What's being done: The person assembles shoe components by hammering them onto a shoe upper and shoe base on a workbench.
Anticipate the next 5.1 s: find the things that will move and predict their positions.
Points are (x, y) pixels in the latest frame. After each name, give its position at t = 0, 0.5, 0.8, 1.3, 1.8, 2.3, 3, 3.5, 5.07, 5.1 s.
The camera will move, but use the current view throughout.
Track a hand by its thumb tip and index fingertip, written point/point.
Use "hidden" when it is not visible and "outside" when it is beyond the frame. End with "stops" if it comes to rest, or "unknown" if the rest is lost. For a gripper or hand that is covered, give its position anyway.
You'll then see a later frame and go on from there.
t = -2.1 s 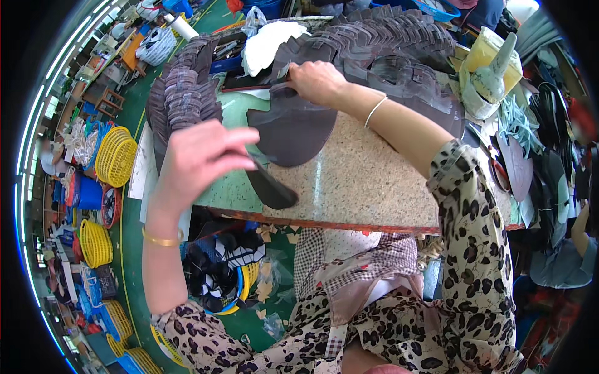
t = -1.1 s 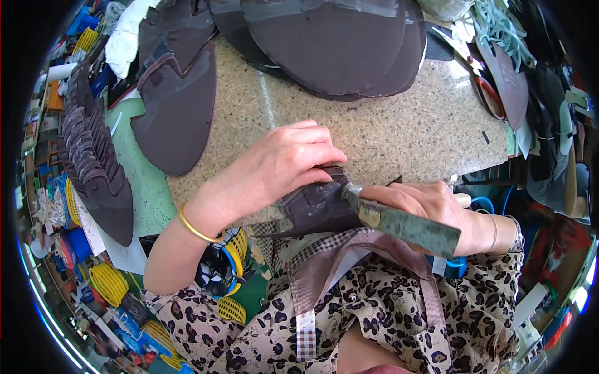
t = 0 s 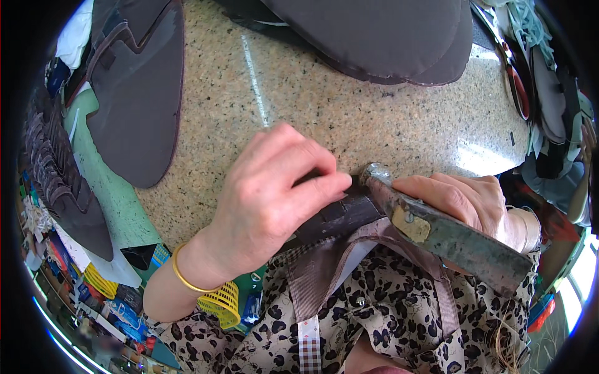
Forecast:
metal hammer with wooden handle: (438, 234) (434, 229) (433, 232) (430, 238) (414, 238) (413, 225) (425, 233) (415, 228) (388, 223) (388, 229)
dark brown shoe upper: (339, 215) (341, 214) (347, 212) (353, 210) (349, 213) (332, 215) (346, 212) (343, 207) (352, 205) (352, 203)
left hand: (323, 197)/(337, 175) (318, 206)/(327, 183) (318, 205)/(324, 180) (321, 223)/(328, 193) (312, 220)/(323, 192) (297, 219)/(309, 200) (304, 207)/(318, 184) (300, 211)/(300, 195) (313, 225)/(300, 210) (313, 225)/(303, 211)
right hand: (409, 226)/(402, 174) (406, 220)/(392, 168) (401, 226)/(383, 171) (396, 223)/(378, 176) (383, 246)/(367, 181) (378, 229)/(361, 184) (392, 230)/(368, 177) (389, 217)/(354, 181) (362, 227)/(328, 186) (364, 235)/(325, 188)

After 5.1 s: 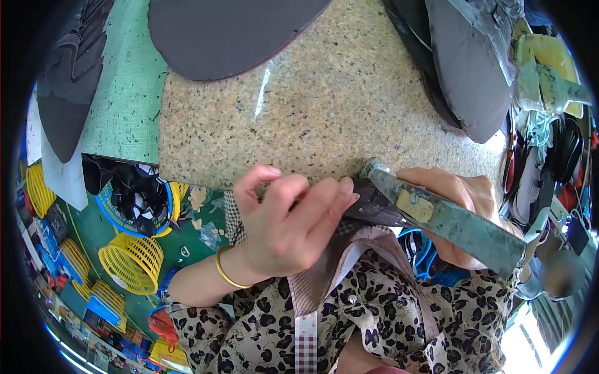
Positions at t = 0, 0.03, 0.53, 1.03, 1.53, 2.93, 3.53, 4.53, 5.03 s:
metal hammer with wooden handle: (440, 217) (441, 221) (439, 215) (590, 227) hidden (425, 235) (439, 259) (457, 247) (460, 244)
dark brown shoe upper: (373, 204) (372, 203) (374, 202) (490, 178) (506, 89) stops
dark brown shoe upper: (229, 33) (229, 33) (229, 33) (229, 33) outside (344, 183) (333, 198) (350, 217) (366, 222)
left hand: (340, 207)/(343, 187) (338, 208)/(345, 189) (343, 227)/(342, 207) (527, 133)/(540, 122) outside (382, 158)/(412, 158) (392, 183)/(415, 176) (382, 188)/(409, 174) (378, 200)/(405, 183)
right hand: (407, 218)/(406, 172) (407, 225)/(407, 173) (407, 213)/(407, 173) (576, 219)/(576, 198) unknown

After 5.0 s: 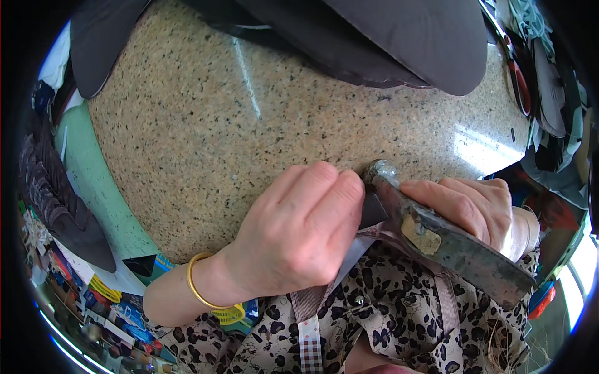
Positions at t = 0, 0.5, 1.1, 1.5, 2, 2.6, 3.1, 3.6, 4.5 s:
metal hammer with wooden handle: (445, 245) (449, 230) (443, 227) (435, 233) (428, 244) (433, 240) (424, 254) (409, 253) (395, 246)
dark brown shoe upper: (371, 210) (370, 204) (361, 206) (371, 206) (369, 208) (361, 209) (366, 206) (351, 212) (357, 210)
left hand: (338, 212)/(357, 186) (331, 212)/(338, 192) (319, 217)/(331, 191) (327, 230)/(335, 196) (324, 226)/(331, 197) (318, 227)/(323, 201) (317, 230)/(318, 208) (313, 235)/(308, 210) (314, 226)/(299, 214)
right hand: (416, 220)/(415, 171) (419, 215)/(406, 164) (408, 219)/(389, 162) (400, 216)/(388, 165) (395, 223)/(383, 174) (405, 225)/(384, 175) (402, 237)/(365, 195) (394, 242)/(349, 199) (377, 242)/(327, 204)

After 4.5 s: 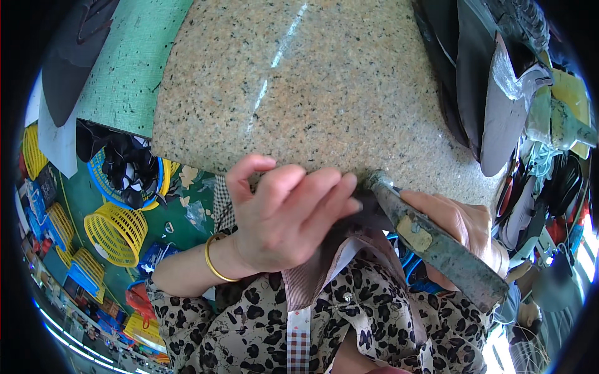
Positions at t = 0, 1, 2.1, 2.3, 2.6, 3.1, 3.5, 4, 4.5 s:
metal hammer with wooden handle: (432, 243) (422, 255) hidden hidden (458, 189) (417, 267) (430, 269) (434, 277) (435, 267)
dark brown shoe upper: (367, 213) (365, 217) (483, 84) stops
dark brown shoe upper: hidden hidden outside outside (365, 238) (343, 193) (357, 215) stops
left hand: (337, 205)/(344, 186) (345, 234)/(350, 215) unknown
right hand: (402, 240)/(406, 188) (401, 239)/(394, 201) unknown

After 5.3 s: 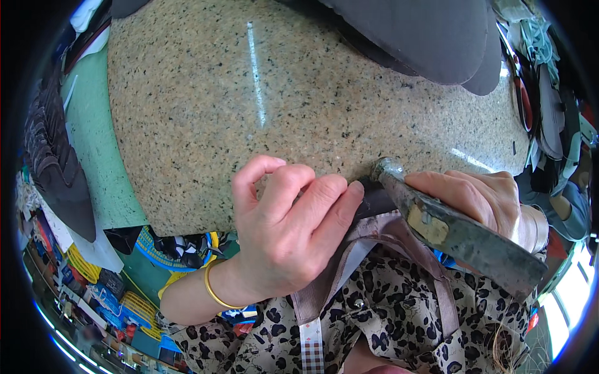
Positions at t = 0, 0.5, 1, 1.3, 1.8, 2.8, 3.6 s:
metal hammer with wooden handle: (454, 234) (447, 234) (455, 233) (485, 220) (470, 222) (456, 220) (448, 215)
dark brown shoe upper: (374, 200) (360, 206) (373, 198) (373, 196) (375, 202) (385, 194) (378, 191)
left hand: (335, 216)/(347, 190) (323, 218)/(337, 191) (329, 214)/(342, 187) (358, 179)/(373, 161) (348, 193)/(371, 178) (347, 181)/(346, 173) (332, 204)/(333, 183)
right hand: (412, 222)/(412, 171) (407, 224)/(406, 171) (408, 215)/(411, 173) (439, 209)/(450, 159) (431, 208)/(437, 159) (419, 219)/(411, 167) (407, 218)/(392, 164)

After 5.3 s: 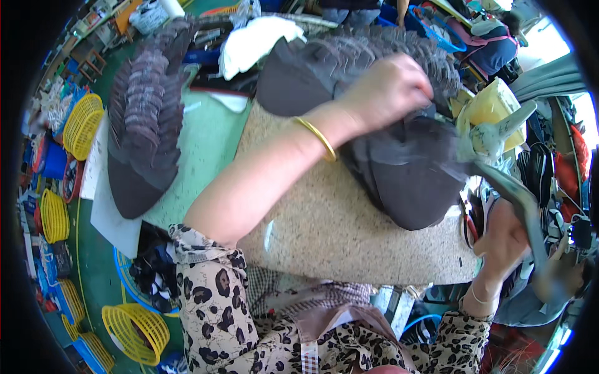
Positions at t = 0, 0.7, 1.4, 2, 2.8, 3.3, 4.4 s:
metal hammer with wooden handle: (513, 198) (352, 40) (395, 303) (402, 297) (404, 291) (402, 282) (394, 280)
dark brown shoe upper: (292, 86) (295, 107) (332, 284) (343, 288) (345, 284) (348, 285) (351, 284)
left hand: (407, 96)/(410, 84) (300, 91)/(306, 77) (354, 262)/(365, 251) (343, 269)/(360, 257) (337, 268)/(353, 255) (334, 273)/(347, 257) (334, 273)/(339, 261)
right hand: (494, 197)/(497, 183) (336, 57)/(346, 63) (383, 309)/(384, 274) (384, 295)/(388, 260) (375, 289)/(386, 260) (385, 281)/(385, 251) (370, 293)/(375, 255)

